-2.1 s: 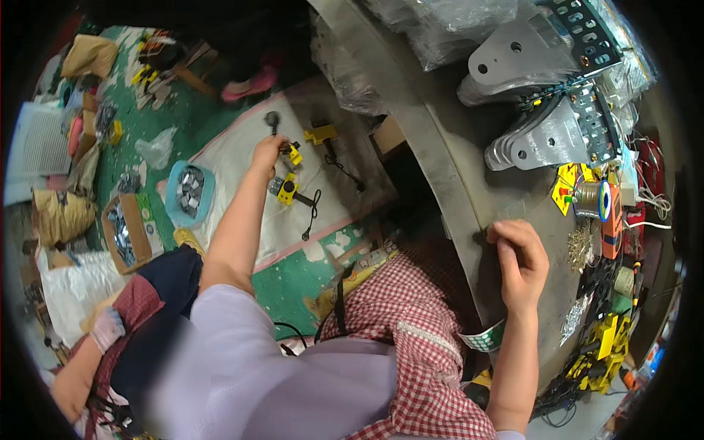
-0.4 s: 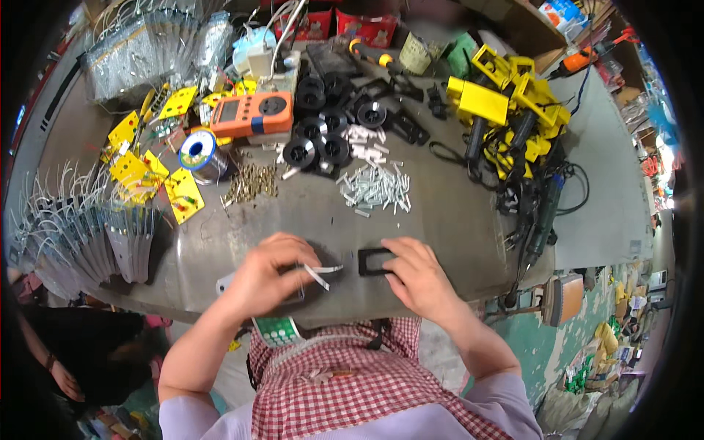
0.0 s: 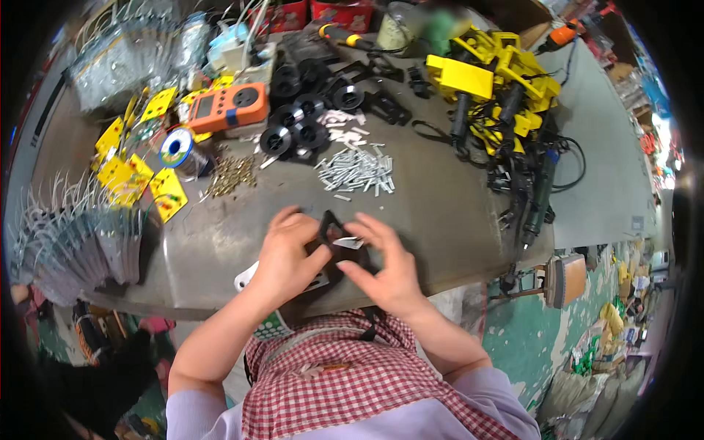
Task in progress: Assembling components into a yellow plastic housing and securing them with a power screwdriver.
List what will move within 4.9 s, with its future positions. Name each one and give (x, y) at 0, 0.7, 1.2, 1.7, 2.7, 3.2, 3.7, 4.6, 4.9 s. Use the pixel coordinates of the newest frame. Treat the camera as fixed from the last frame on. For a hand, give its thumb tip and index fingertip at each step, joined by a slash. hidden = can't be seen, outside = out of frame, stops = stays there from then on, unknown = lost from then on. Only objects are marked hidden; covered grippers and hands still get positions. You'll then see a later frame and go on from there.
yellow housing with black handle and cord: hidden (515, 69) (406, 256) (357, 253) (239, 289) (289, 270) (293, 274) (291, 283) (289, 280)
metal heating plate with perforated bracket: (275, 277) (280, 277) (270, 266) (299, 279) (321, 313) (360, 263) (344, 275) (338, 281) (337, 281)
black plastic spacer frame: (336, 236) (327, 266) (324, 264) (320, 263) hidden hidden (313, 260) (314, 271) (313, 276)
silver screw: hidden hidden hidden hidden hidden (347, 197) (332, 248) (319, 251) (315, 248)
left hand: (329, 256)/(325, 233) (328, 292)/(325, 245) (348, 271)/(352, 260) (301, 274)/(312, 245) (270, 315)/(266, 278) (315, 274)/(312, 221) (310, 284)/(312, 234) (310, 289)/(310, 231) (306, 294)/(308, 238)
right hand: (343, 267)/(362, 214) (509, 114)/(530, 101) (454, 270)/(436, 243) (414, 257)/(393, 230) (320, 181)/(318, 168) (352, 199)/(354, 192) (340, 254)/(342, 244) (328, 256)/(328, 249) (324, 253)/(326, 247)

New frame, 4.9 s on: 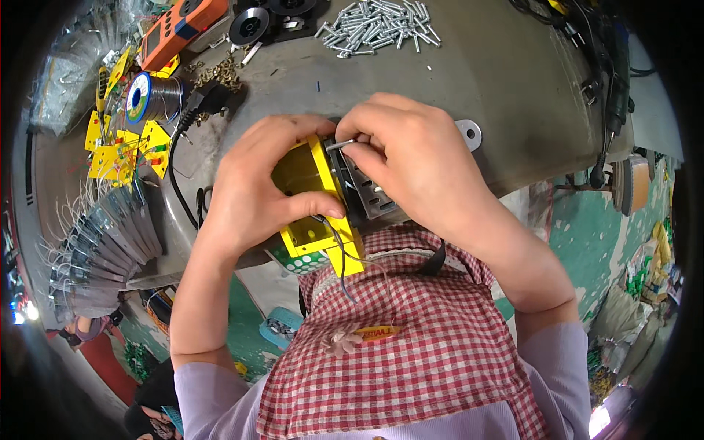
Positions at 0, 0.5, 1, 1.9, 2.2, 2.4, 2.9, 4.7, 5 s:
yellow housing with black handle and cord: (312, 198) (312, 199) (315, 197) (324, 206) (325, 205) (321, 207) stops
metal heating plate with perforated bracket: (383, 185) (383, 183) (383, 174) (399, 142) (401, 140) (402, 145) (406, 144) (405, 154) (404, 155)
dark green power screwdriver: (615, 88) (615, 88) (615, 88) (615, 88) (615, 88) (615, 88) (615, 88) (513, 140) (511, 141)
silver screw: hidden hidden hidden (382, 182) (373, 207) (373, 198) (376, 206) (379, 210) (380, 211)
left hand: (341, 212)/(326, 131) (337, 208)/(316, 131) (334, 204)/(328, 117) (346, 207)/(347, 137) stops
right hand: (354, 148)/(356, 138) (351, 142)/(347, 129) (352, 152)/(349, 139) (400, 221)/(401, 208) (392, 223)/(376, 194) (391, 224)/(384, 199) (391, 238)/(396, 227) (569, 105)/(534, 76) (564, 108)/(534, 84)

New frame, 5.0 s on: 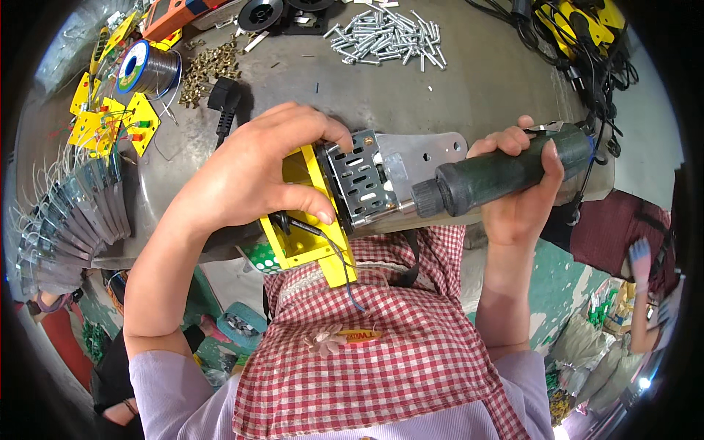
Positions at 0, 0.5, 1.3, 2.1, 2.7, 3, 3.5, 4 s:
metal heating plate with perforated bracket: (393, 169) (394, 169) (394, 168) (388, 186) (392, 187) (392, 184) (395, 185) (398, 183)
black plastic spacer frame: (332, 189) (333, 190) (335, 189) (332, 198) (334, 198) (332, 196) (338, 199) (341, 201)
dark green power screwdriver: (500, 172) (498, 172) (498, 177) (501, 135) (506, 138) (508, 130) (502, 115) (491, 107)
left hand: (326, 224)/(336, 146) (326, 218)/(337, 146) (327, 215)/(340, 144) (326, 232)/(336, 155) (329, 232)/(327, 155) (327, 229)/(327, 155) (332, 227)/(330, 152) (339, 235)/(336, 150)
right hand: (555, 148)/(530, 120) (545, 150)/(522, 124) (545, 155)/(520, 128) (547, 119)/(523, 88) (555, 120)/(529, 86) (560, 119)/(534, 79) (530, 84)/(508, 73) (518, 71)/(496, 70)

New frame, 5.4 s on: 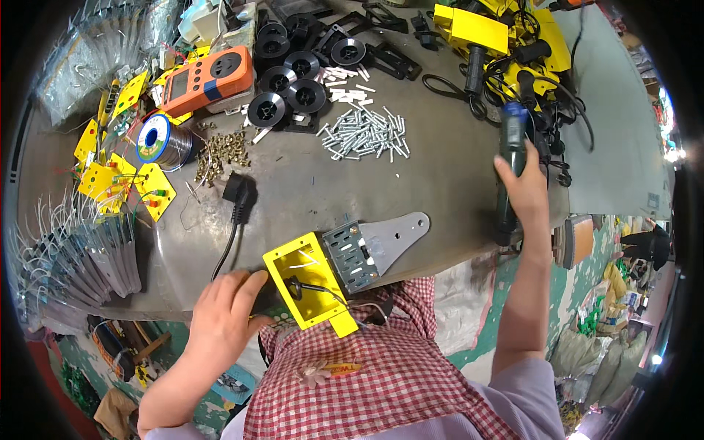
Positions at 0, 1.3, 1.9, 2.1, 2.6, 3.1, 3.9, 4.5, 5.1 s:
yellow housing with black handle and cord: (306, 282) (307, 255) (307, 253) (309, 255) (306, 257) (307, 253) (302, 268) stops
metal heating plate with perforated bracket: (374, 246) (354, 239) (370, 235) (370, 235) (366, 231) (369, 225) (364, 255) stops
black plastic spacer frame: (332, 264) (324, 245) (325, 248) (326, 247) (323, 244) (323, 241) (320, 264) stops
dark green power screwdriver: (512, 170) (500, 177) (500, 177) (500, 177) (500, 177) (500, 177) (477, 215) (448, 225) (450, 228)
silver screw: hidden (332, 215) hidden hidden hidden hidden hidden (335, 245) (334, 247)
silver screw: hidden hidden (396, 137) (417, 162) (345, 263) hidden hidden hidden hidden
left hand: (271, 323)/(255, 277) (334, 258)/(333, 188) (341, 264)/(334, 188) (342, 265)/(335, 192) (336, 254)/(330, 194) (326, 244)/(330, 199) (337, 276)/(328, 224) (336, 274)/(326, 211) (335, 273)/(328, 209)
right hand: (506, 149)/(516, 147) (342, 227)/(336, 211) (407, 147)/(401, 136) (421, 165)/(421, 156) (360, 280)/(360, 272) (349, 278)/(348, 252) (523, 205)/(500, 167) (502, 204)/(480, 180) (503, 210)/(481, 183)

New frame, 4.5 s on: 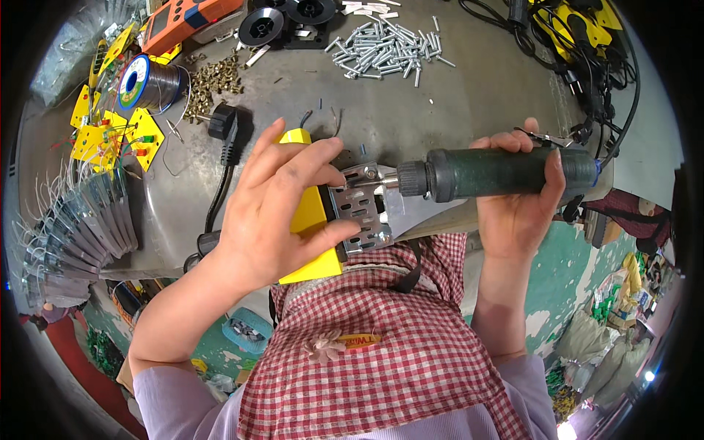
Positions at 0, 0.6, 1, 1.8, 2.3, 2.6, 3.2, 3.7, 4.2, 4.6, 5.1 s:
yellow housing with black handle and cord: (308, 220) (309, 219) (309, 219) (308, 220) (307, 223) (307, 222) (307, 219) (306, 220) (282, 200) (288, 189) (305, 223)
metal heating plate with perforated bracket: (387, 209) (388, 209) (389, 210) (387, 209) (385, 209) (385, 211) (387, 209) (384, 208) (382, 197) (398, 198) (393, 201)
dark green power screwdriver: (497, 174) (498, 178) (496, 178) (495, 172) (488, 166) (488, 162) (486, 159) (481, 160) (528, 175) (520, 193) (517, 207)
left hand: (350, 226)/(334, 142) (349, 225)/(336, 139) (349, 225)/(337, 139) (347, 224)/(339, 141) (345, 216)/(342, 119) (340, 223)/(337, 118) (352, 233)/(343, 116) (353, 235)/(339, 116) (354, 265)/(380, 229) (355, 246)/(367, 234) (347, 243)/(357, 235)
right hand: (560, 159)/(534, 123) (562, 167)/(535, 128) (558, 165)/(533, 127) (549, 156)/(527, 125) (539, 142)/(519, 120) (537, 135)/(517, 119) (533, 132)/(511, 120) (531, 131)/(507, 119) (583, 160)/(558, 129) (571, 176)/(553, 151) (566, 188)/(548, 165)

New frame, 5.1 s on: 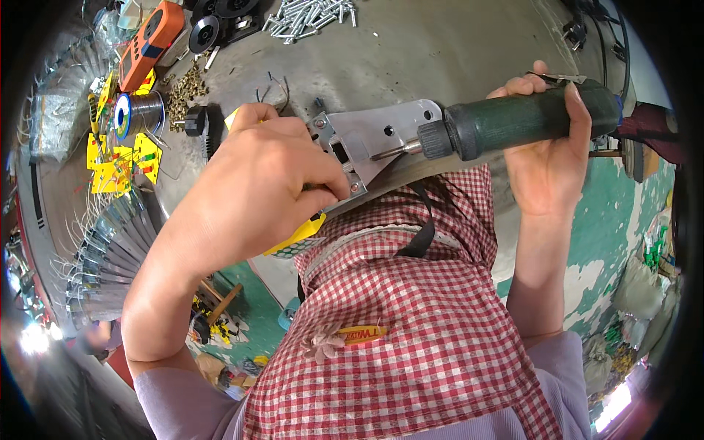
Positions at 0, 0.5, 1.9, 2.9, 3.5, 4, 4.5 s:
yellow housing with black handle and cord: (275, 187) (251, 163) (247, 177) (247, 182) (243, 182) (255, 173) (255, 173)
metal heating plate with perforated bracket: (363, 145) (355, 155) (347, 157) (346, 161) (346, 161) (351, 151) (357, 150)
dark green power screwdriver: (515, 121) (505, 132) (481, 169) (473, 169) (471, 167) (480, 147) (481, 150)
silver screw: hidden hidden hidden (313, 216) (307, 221) (330, 206) (336, 206)
left hand: (324, 199)/(331, 189) (310, 217)/(320, 213) (316, 219)/(335, 181) (309, 213)/(320, 177) (328, 225)/(324, 160) (315, 211)/(312, 203) (315, 212)/(315, 200)
right hand: (573, 91)/(542, 68) (565, 101)/(526, 69) (552, 162)/(521, 102) (538, 139)/(505, 103) (538, 137)/(505, 104) (532, 112)/(503, 89) (535, 113)/(504, 91)

